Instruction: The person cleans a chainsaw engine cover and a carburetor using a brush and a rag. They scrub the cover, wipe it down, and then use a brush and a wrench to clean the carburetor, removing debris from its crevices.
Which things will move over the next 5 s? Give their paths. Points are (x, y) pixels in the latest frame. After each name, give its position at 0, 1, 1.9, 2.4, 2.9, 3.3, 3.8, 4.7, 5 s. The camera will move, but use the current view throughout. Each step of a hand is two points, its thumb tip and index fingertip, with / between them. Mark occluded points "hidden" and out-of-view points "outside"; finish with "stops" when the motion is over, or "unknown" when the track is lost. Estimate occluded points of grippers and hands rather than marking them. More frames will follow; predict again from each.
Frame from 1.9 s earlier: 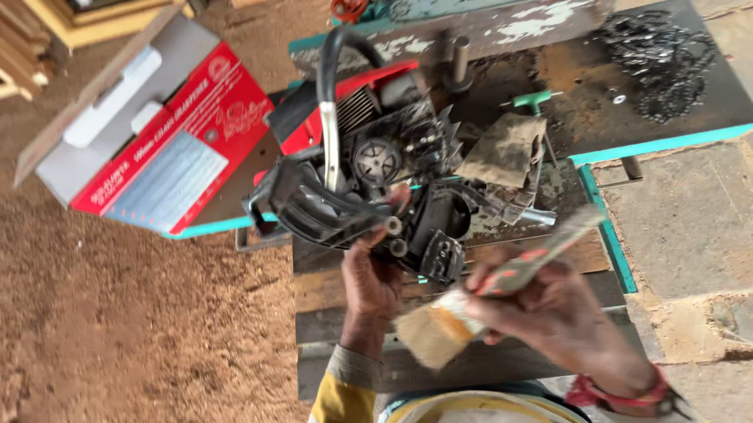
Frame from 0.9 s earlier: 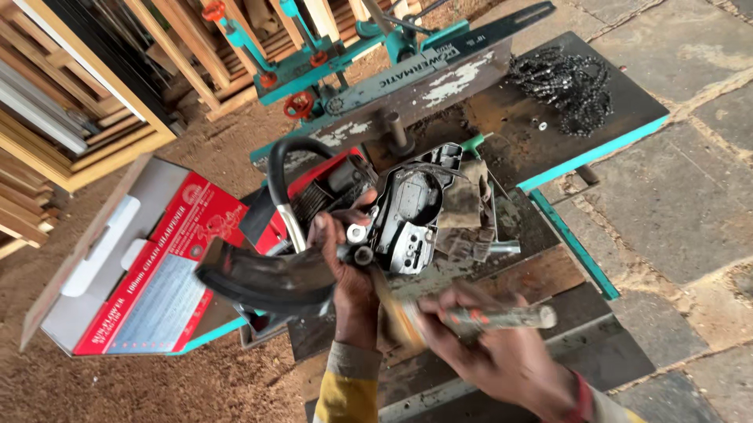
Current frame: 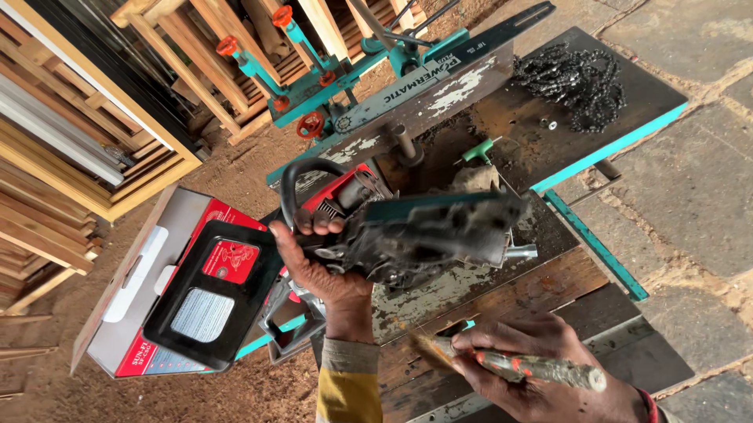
black chainsaw cover with brake handle: (359, 249) (366, 222) (353, 189) (366, 177) (381, 183) (389, 210) (396, 225) (370, 231) (360, 228)
paintbrush with worn red handle: (500, 362) (497, 354) (534, 304) (506, 252) (540, 258) (592, 211) (497, 226) (589, 204) (547, 254)
left hand: (265, 231)/(303, 232) (285, 212)/(315, 222) (350, 191)/(323, 177) (364, 195)/(372, 189) (373, 200)/(373, 185) (323, 217)/(349, 206) (287, 241)/(342, 218) (256, 256)/(305, 235) (237, 258)/(290, 242)
right hand: (460, 364)/(462, 344) (468, 358)/(467, 336) (501, 319)/(499, 297) (514, 247)/(515, 225) (503, 266)/(496, 247) (546, 221)/(543, 208) (493, 240)/(486, 225) (584, 197)/(587, 187) (525, 253)/(517, 247)

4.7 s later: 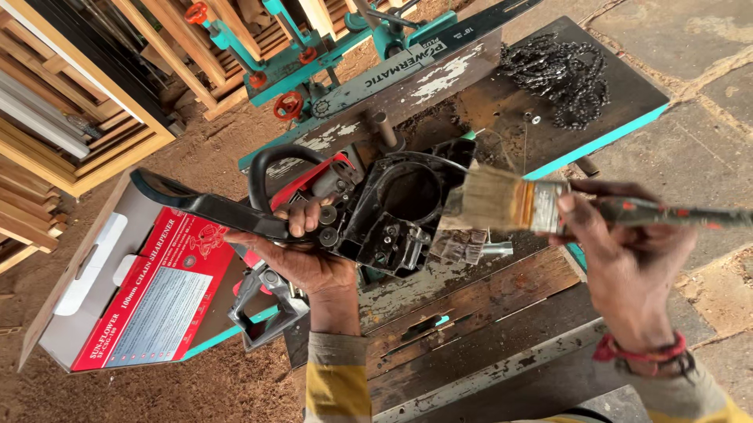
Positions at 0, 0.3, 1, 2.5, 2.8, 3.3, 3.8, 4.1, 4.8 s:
black chainsaw cover with brake handle: (355, 223) (345, 220) (344, 223) (336, 233) (330, 231) (340, 236) (341, 217) (369, 229) (340, 253)
paintbrush with worn red handle: (582, 208) (550, 257) (568, 192) (531, 208) (550, 190) (507, 196) (530, 240) (525, 259) (530, 275)
metal socket wrench with screwdriver end: (489, 235) (489, 235) (489, 235) (489, 235) (489, 235) (489, 235) (489, 235) (489, 235) (507, 193)
left hand: (234, 246)/(286, 226) (213, 247)/(270, 232) (211, 253)/(271, 236) (213, 259)/(270, 244) (211, 258)/(262, 243) (213, 258)/(273, 234) (260, 208)/(308, 198) (325, 191)/(341, 210) (232, 196)/(286, 209)
right hand: (578, 201)/(581, 190) (514, 255)/(505, 249) (549, 202)/(539, 193) (491, 221)/(488, 207) (522, 189)/(527, 167) (495, 216)/(484, 204) (530, 243)/(523, 236) (529, 255)/(530, 262) (479, 259)/(473, 234)

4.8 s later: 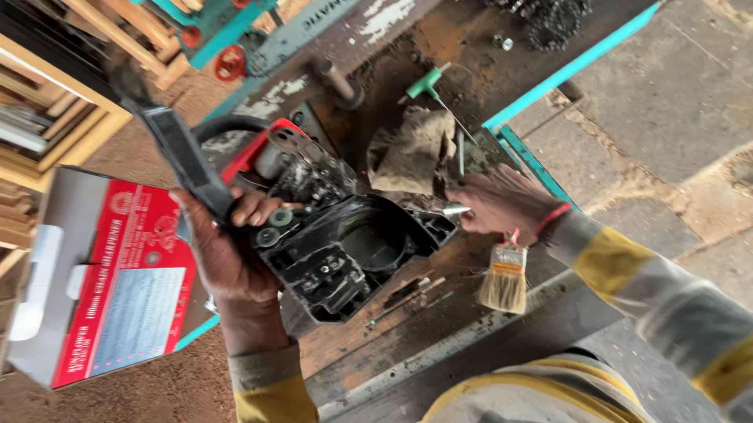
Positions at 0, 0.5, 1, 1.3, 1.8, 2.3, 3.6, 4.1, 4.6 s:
black chainsaw cover with brake handle: (304, 243) (281, 231) (240, 226) (202, 244) (207, 215) (187, 206) (224, 234) (216, 250) (268, 235)
metal socket wrench with screwdriver end: (460, 176) (403, 210) (242, 314) hidden hidden (256, 301) hidden hidden hidden
left hand: (165, 203)/(231, 206) (141, 192)/(200, 190) (183, 227)/(220, 180) (187, 273)/(182, 209) (175, 216)/(181, 171) (154, 212)/(157, 172) (247, 278)/(233, 198) (206, 297)/(219, 212) (276, 294)/(271, 207)
right hand: (464, 219)/(456, 192) (434, 210)/(437, 182) (391, 231)/(385, 218) (475, 214)/(452, 181) (411, 279)/(377, 238) (402, 256)/(363, 225) (398, 229)/(373, 229) (397, 212)/(387, 208) (408, 219)/(398, 216)

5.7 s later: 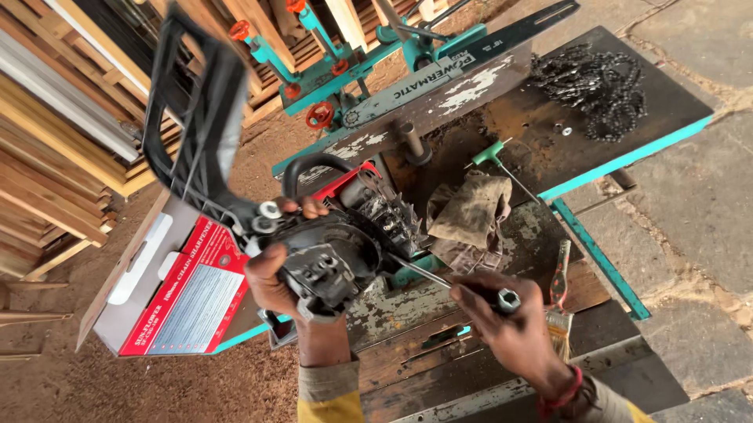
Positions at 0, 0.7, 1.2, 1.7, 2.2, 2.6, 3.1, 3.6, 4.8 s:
black chainsaw cover with brake handle: (296, 241) (263, 255) (260, 236) (265, 262) (285, 259) (273, 261) (274, 262) (263, 270) (241, 278)
metal socket wrench with screwdriver end: (449, 284) (437, 287) (431, 289) (440, 273) (432, 247) (439, 268) (423, 266) (446, 274) (412, 268)
left hand: (273, 254)/(282, 216) (234, 274)/(244, 225) (216, 240)/(237, 207) (224, 307)/(235, 242) (235, 288)/(264, 235) (221, 292)/(245, 236) (223, 295)/(247, 236) (216, 301)/(241, 243) (202, 312)/(214, 258)
right hand: (460, 290)/(454, 280) (446, 289)/(441, 280) (446, 304)/(438, 288) (450, 286)/(440, 269) (457, 249)/(443, 253) (456, 280)/(445, 267) (437, 277)/(429, 264) (451, 282)/(445, 270) (425, 277)/(417, 258)

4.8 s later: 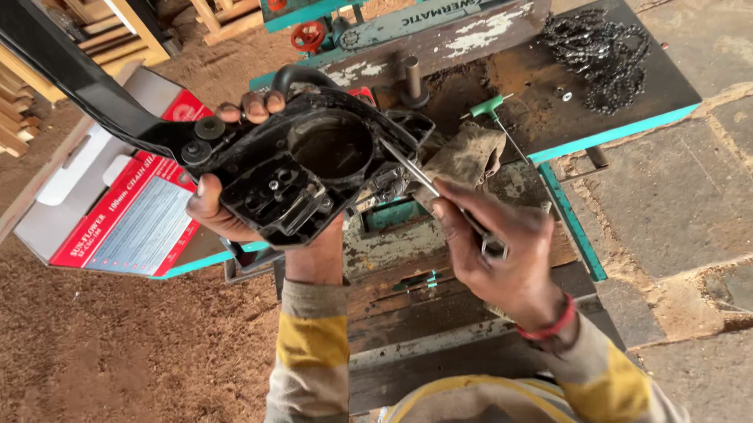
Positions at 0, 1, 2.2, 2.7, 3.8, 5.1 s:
black chainsaw cover with brake handle: (261, 161) (290, 173) (265, 144) (297, 130) (302, 97) (302, 95)
metal socket wrench with screwdriver end: (438, 194) (463, 214) (413, 193) (408, 192) (395, 174) (408, 185)
left hand: (210, 189)/(238, 128) (244, 199)/(262, 141) (247, 157)/(258, 111) (285, 132)/(305, 91) (275, 112)/(309, 67) (285, 110)/(321, 62)
right hand: (448, 205)/(445, 183) (468, 226)/(471, 211) (417, 197)/(408, 189) (416, 187)/(407, 182) (405, 181)/(402, 181) (414, 190)/(415, 185)

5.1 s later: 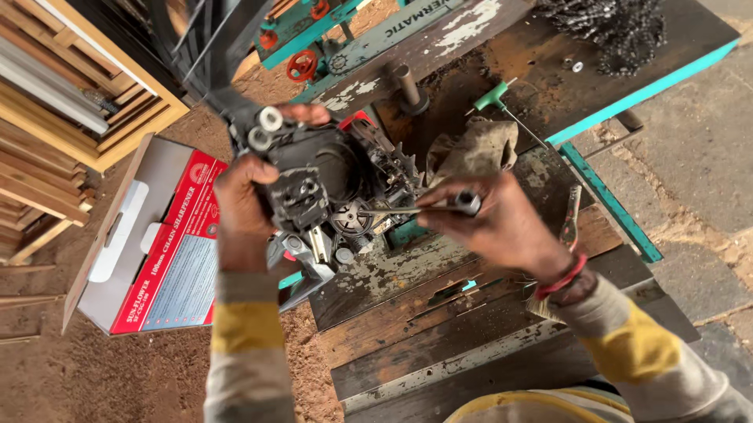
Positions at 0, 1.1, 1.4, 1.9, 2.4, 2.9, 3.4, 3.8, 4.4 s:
black chainsaw cover with brake handle: (288, 153) (247, 175) (249, 182) (253, 189) (236, 184) (217, 186) (243, 174) (293, 173) (287, 171)
metal socket wrench with screwdriver end: (418, 210) (382, 229) (388, 221) (373, 241) (373, 241) (380, 241) (409, 228) (475, 186) (497, 246)
left hand: (275, 174)/(299, 114) (241, 208)/(191, 140) (256, 214)/(191, 155) (262, 212)/(199, 173) (240, 226)/(171, 164) (229, 240)/(140, 189) (249, 215)/(178, 163) (285, 197)/(244, 162) (287, 190)/(234, 153)
right hand: (425, 215)/(425, 209) (399, 248)/(397, 235) (405, 230)/(398, 234) (396, 274)/(376, 240) (401, 270)/(376, 229) (393, 264)/(388, 232) (416, 241)/(414, 222) (485, 203)/(476, 194) (504, 252)/(498, 244)

